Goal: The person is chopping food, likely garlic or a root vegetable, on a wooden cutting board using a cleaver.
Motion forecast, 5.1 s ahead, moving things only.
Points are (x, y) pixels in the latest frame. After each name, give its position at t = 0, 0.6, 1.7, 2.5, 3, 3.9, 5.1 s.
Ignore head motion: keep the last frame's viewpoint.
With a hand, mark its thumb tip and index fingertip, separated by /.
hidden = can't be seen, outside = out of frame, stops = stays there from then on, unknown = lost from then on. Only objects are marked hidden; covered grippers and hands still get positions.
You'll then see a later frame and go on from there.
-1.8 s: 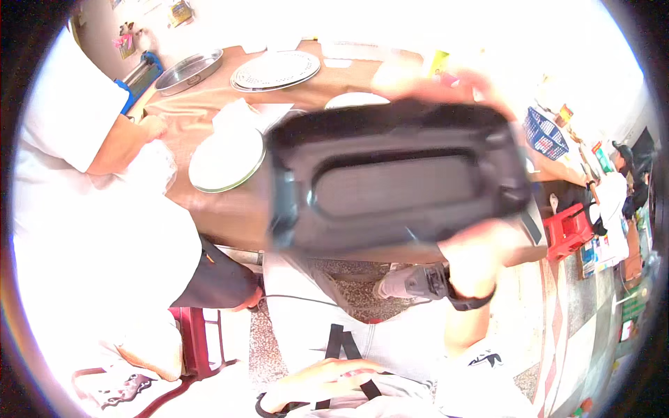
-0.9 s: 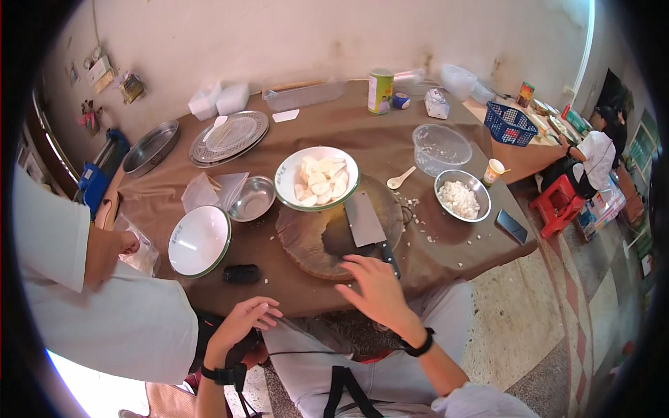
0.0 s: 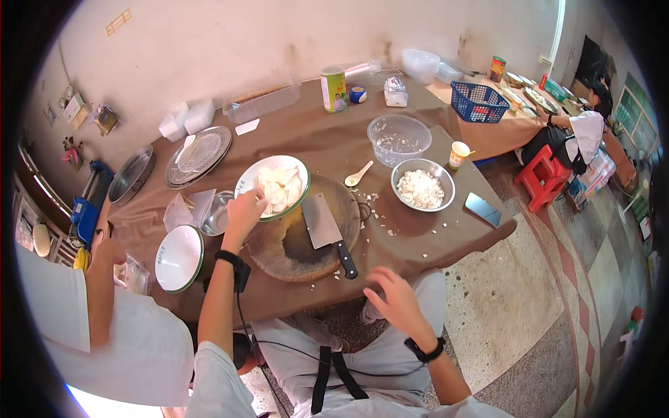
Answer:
cleaver with black handle: (325, 229) (332, 226) (321, 244) (322, 242) (335, 229) (331, 236) (331, 236)
white vegetable slice: (260, 194) (307, 254) (312, 248) stops
left hand: (266, 207)/(260, 204) (305, 266)/(306, 258) (315, 263)/(311, 251) (312, 271)/(309, 258) (302, 347)/(303, 333) (314, 347)/(316, 333) (327, 370)/(329, 358)
right hand: (367, 293)/(371, 279) (352, 250)/(364, 239) (351, 262)/(360, 255) (353, 254)/(362, 247) (360, 228)/(368, 223) outside unknown

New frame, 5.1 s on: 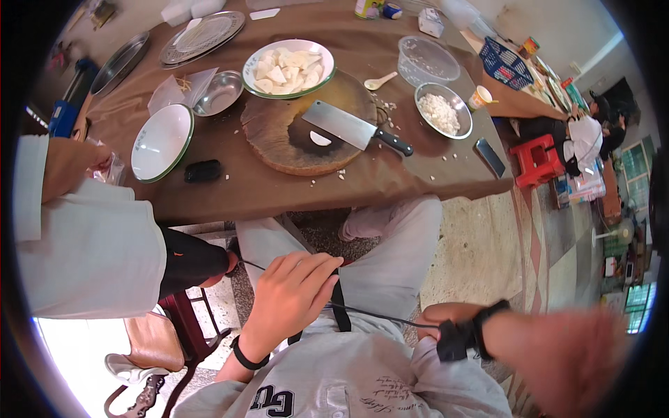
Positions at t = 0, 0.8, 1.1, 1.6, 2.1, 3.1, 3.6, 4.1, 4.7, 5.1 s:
cleaver with black handle: (347, 129) (347, 129) (340, 129) (342, 132) (332, 134) (327, 125) (319, 136) (314, 134) (318, 150) (333, 147)
white vegetable slice: (320, 139) (320, 139) (314, 138) (312, 136) (312, 137) (311, 138) (311, 140) (311, 139) (312, 136) (305, 116)
left hand: (328, 278)/(333, 264) (304, 153)/(305, 142) (311, 158)/(311, 146) (311, 160)/(312, 146) (312, 158)/(314, 145) (311, 160)/(313, 146) (310, 162)/(312, 146) (309, 164)/(311, 151) (308, 139)/(312, 133) (302, 121)/(306, 112)

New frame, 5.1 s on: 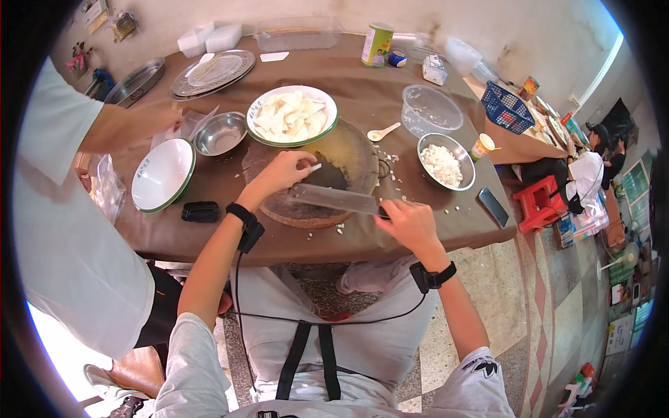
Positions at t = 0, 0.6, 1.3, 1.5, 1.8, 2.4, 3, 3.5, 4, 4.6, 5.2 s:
cleaver with black handle: (341, 201) (363, 186) (344, 182) (345, 181) (350, 181) (338, 183) (343, 184) (332, 182) (333, 187) (331, 180) (317, 183)
white vegetable slice: (315, 167) (322, 188) (326, 188) (327, 189) (326, 189) (325, 190) (324, 191) (322, 192) (321, 192) (322, 192) (330, 187)
left hand: (311, 171)/(316, 163) (319, 194)/(320, 185) (320, 196)/(319, 187) (323, 197)/(320, 189) (324, 195)/(319, 191) (323, 197)/(317, 192) (321, 197)/(317, 192) stops
right hand: (375, 217)/(388, 211) (383, 206)/(392, 212) (365, 205)/(375, 210) (365, 204)/(376, 209) (369, 207)/(380, 214) (361, 204)/(373, 210) (368, 209)/(380, 214) (358, 200)/(370, 202) (362, 207)/(373, 209) (355, 202)/(367, 205) (340, 204)/(352, 206)

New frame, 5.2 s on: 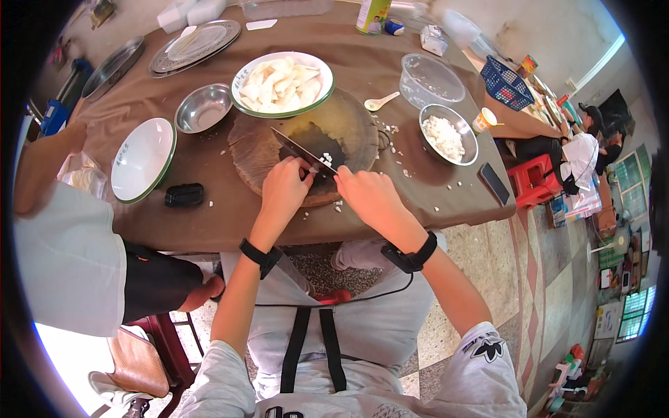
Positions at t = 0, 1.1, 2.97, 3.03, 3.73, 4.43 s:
cleaver with black handle: (311, 157) (360, 148) (371, 185) (368, 185) (333, 182) (467, 129)
left hand: (312, 175)/(306, 169) (323, 158)/(312, 152) (317, 137)/(328, 136) (321, 136)/(332, 135) (306, 128)/(327, 127) (338, 140)/(348, 143)
right hand: (338, 179)/(351, 182) (375, 178)/(366, 192) (385, 207)/(378, 218) (380, 205)/(372, 216) (335, 201)/(325, 213) (475, 150)/(479, 156)

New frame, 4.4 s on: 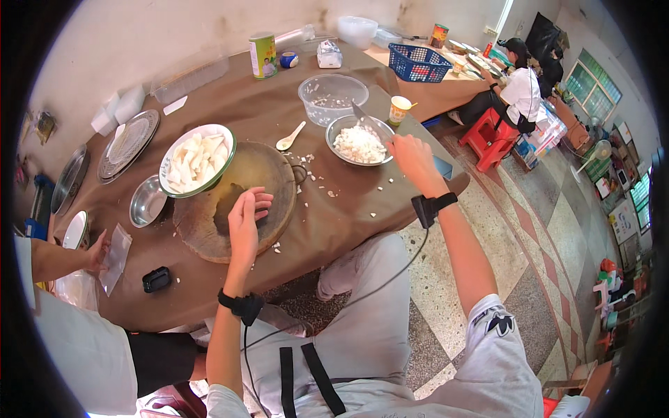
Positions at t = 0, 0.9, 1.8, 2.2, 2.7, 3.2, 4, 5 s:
cleaver with black handle: (374, 127) (381, 132) (431, 113) (546, 135) (472, 173) (365, 177) (333, 195) (261, 219)
left hand: (250, 194)/(263, 191) (371, 154)/(371, 131) (308, 98)/(298, 102) (263, 85)/(255, 99) (268, 118)/(267, 123) outside outside outside
right hand: (389, 143)/(398, 146) (393, 151)/(398, 161) (442, 127)/(443, 144) (570, 163)/(564, 160) (500, 213)/(492, 228) (399, 222)/(386, 235) (375, 234)/(364, 240) (310, 252)/(312, 258)

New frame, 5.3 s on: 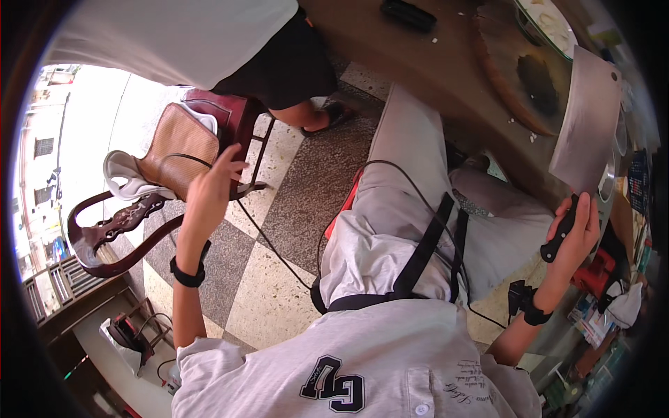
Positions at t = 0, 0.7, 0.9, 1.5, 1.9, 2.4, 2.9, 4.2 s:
cleaver with black handle: (584, 132) (608, 180) (603, 196) (629, 305) (609, 253) (580, 158) (551, 104) (542, 91)
white vegetable slice: hidden hidden hidden outside outside (534, 84) (527, 90) (528, 90)
left hand: (225, 172)/(237, 146) (447, 25)/(464, 14) (427, 120)/(434, 117) outside outside (528, 84)/(535, 80) (516, 93)/(522, 87) (509, 97)/(523, 89)
right hand: (586, 194)/(572, 193) (593, 237)/(580, 240) (594, 268)/(598, 265) (599, 356)/(622, 313) (581, 314)/(611, 291) (574, 196)/(576, 197) (555, 136)/(558, 145) (551, 124)/(558, 134)

